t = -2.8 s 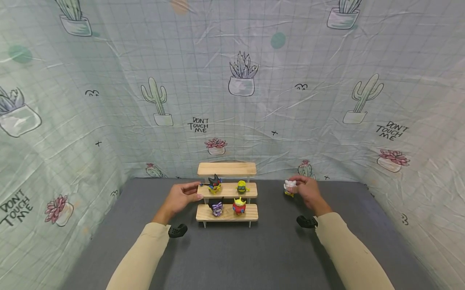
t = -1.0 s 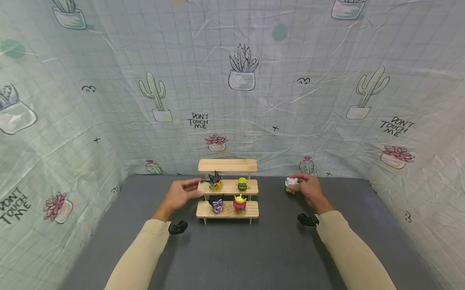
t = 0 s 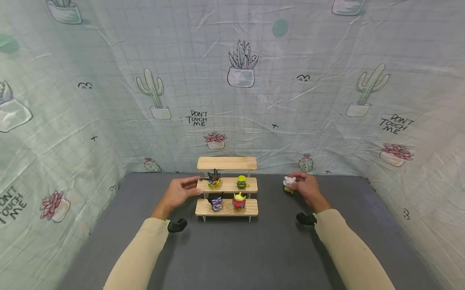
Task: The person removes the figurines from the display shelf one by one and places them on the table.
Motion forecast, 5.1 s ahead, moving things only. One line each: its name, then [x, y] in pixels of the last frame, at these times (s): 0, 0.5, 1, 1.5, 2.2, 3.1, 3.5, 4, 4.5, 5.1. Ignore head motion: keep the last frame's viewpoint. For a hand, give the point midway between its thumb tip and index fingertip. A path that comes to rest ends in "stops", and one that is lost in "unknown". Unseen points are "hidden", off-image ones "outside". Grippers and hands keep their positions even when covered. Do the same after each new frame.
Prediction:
right hand: [287, 181] [287, 183] [291, 173] [286, 173] [262, 182] [248, 182] [240, 181] [236, 181] [234, 182] [239, 183]

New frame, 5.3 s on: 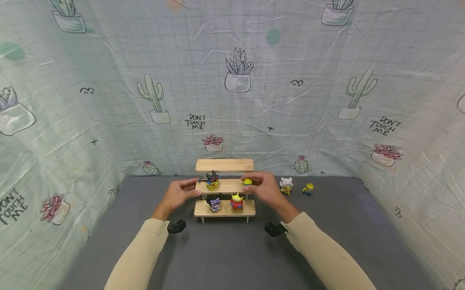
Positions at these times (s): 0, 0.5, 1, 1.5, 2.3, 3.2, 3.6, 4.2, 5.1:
green turtle figurine: [248, 184] [255, 185] [263, 187] [271, 190] [285, 193] [295, 194] [299, 194] [303, 194] [309, 194]
right hand: [241, 184] [249, 184] [257, 186] [263, 189] [278, 193] [289, 192] [293, 192] [297, 192] [303, 192]

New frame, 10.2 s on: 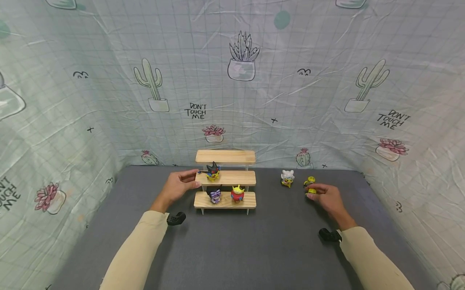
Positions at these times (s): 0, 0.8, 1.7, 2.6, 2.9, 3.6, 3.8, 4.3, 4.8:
right hand: [306, 191] [306, 193] [310, 195] [311, 194] [314, 190] [294, 181] [288, 180] [272, 177] [258, 173]

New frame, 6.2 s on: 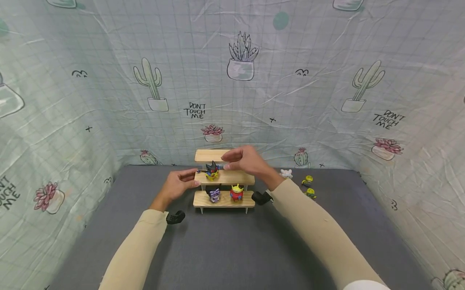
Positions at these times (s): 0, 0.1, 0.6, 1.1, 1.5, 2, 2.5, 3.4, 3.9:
black, blue and yellow figurine: [212, 171] [212, 171] [212, 171] [212, 171] [212, 171] [214, 170] [222, 167] [241, 165] [251, 167]
right hand: [221, 163] [219, 163] [209, 166] [207, 172] [209, 171] [212, 170] [220, 168] [241, 165] [251, 167]

